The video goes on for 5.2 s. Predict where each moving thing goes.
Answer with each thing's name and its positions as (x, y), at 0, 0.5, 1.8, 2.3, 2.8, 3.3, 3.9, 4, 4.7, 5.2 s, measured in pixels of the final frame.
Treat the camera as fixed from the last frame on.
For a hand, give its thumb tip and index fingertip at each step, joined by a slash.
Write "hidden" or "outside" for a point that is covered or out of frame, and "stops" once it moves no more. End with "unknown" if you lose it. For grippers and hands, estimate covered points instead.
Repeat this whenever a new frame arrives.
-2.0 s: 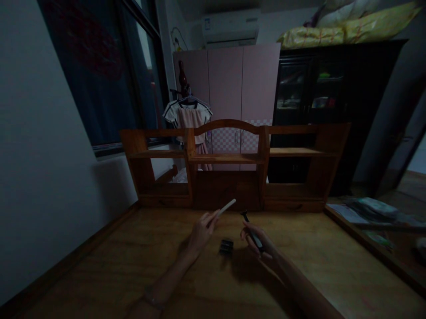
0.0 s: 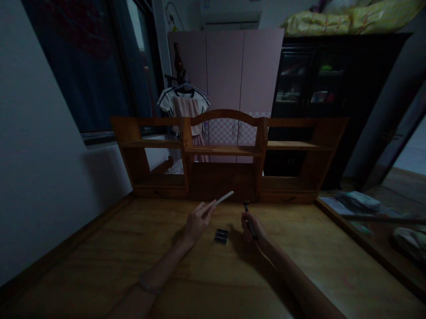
white toothbrush: (220, 200) (220, 201) (226, 210) (217, 200) (223, 208) (224, 207) (218, 204) (218, 203) (225, 210) (225, 208)
left hand: (214, 210)/(216, 200) (214, 210)/(216, 200) (219, 215)/(221, 212) (212, 209)/(214, 205) (217, 213)/(219, 212) (218, 214)/(222, 208) (214, 211)/(217, 203) (213, 211)/(217, 202) (218, 214)/(221, 208) (219, 215)/(222, 207)

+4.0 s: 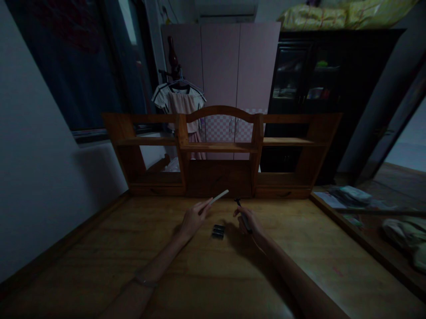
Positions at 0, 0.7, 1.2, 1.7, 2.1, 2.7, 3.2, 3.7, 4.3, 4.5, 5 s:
white toothbrush: (215, 199) (221, 206) stops

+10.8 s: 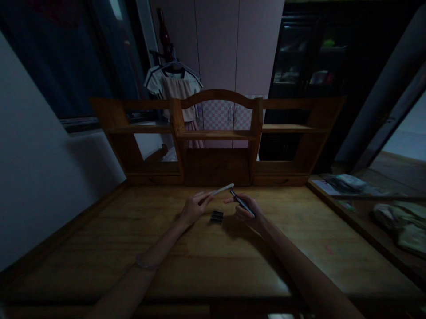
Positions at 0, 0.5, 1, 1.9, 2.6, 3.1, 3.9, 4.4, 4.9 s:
white toothbrush: (219, 191) (219, 191) (218, 192) (210, 187) (219, 191) (212, 186) (216, 191) (217, 190) (220, 193)

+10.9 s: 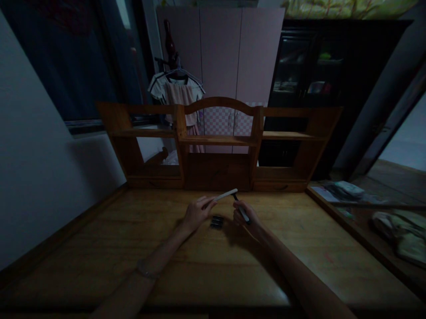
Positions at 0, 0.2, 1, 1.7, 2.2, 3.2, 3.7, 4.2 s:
white toothbrush: (222, 196) (214, 192) (223, 197) (216, 194) (221, 197) (213, 190) (219, 194) (218, 194)
black and silver razor: (242, 210) (242, 210) (245, 209) (244, 207) (245, 207) (239, 202) stops
right hand: (236, 203)/(239, 211) (237, 203)/(239, 210) (240, 201)/(242, 209) (240, 201)/(239, 208) (242, 203)/(246, 212) (235, 203)/(232, 206) (237, 200)/(235, 198) (236, 202)/(234, 198)

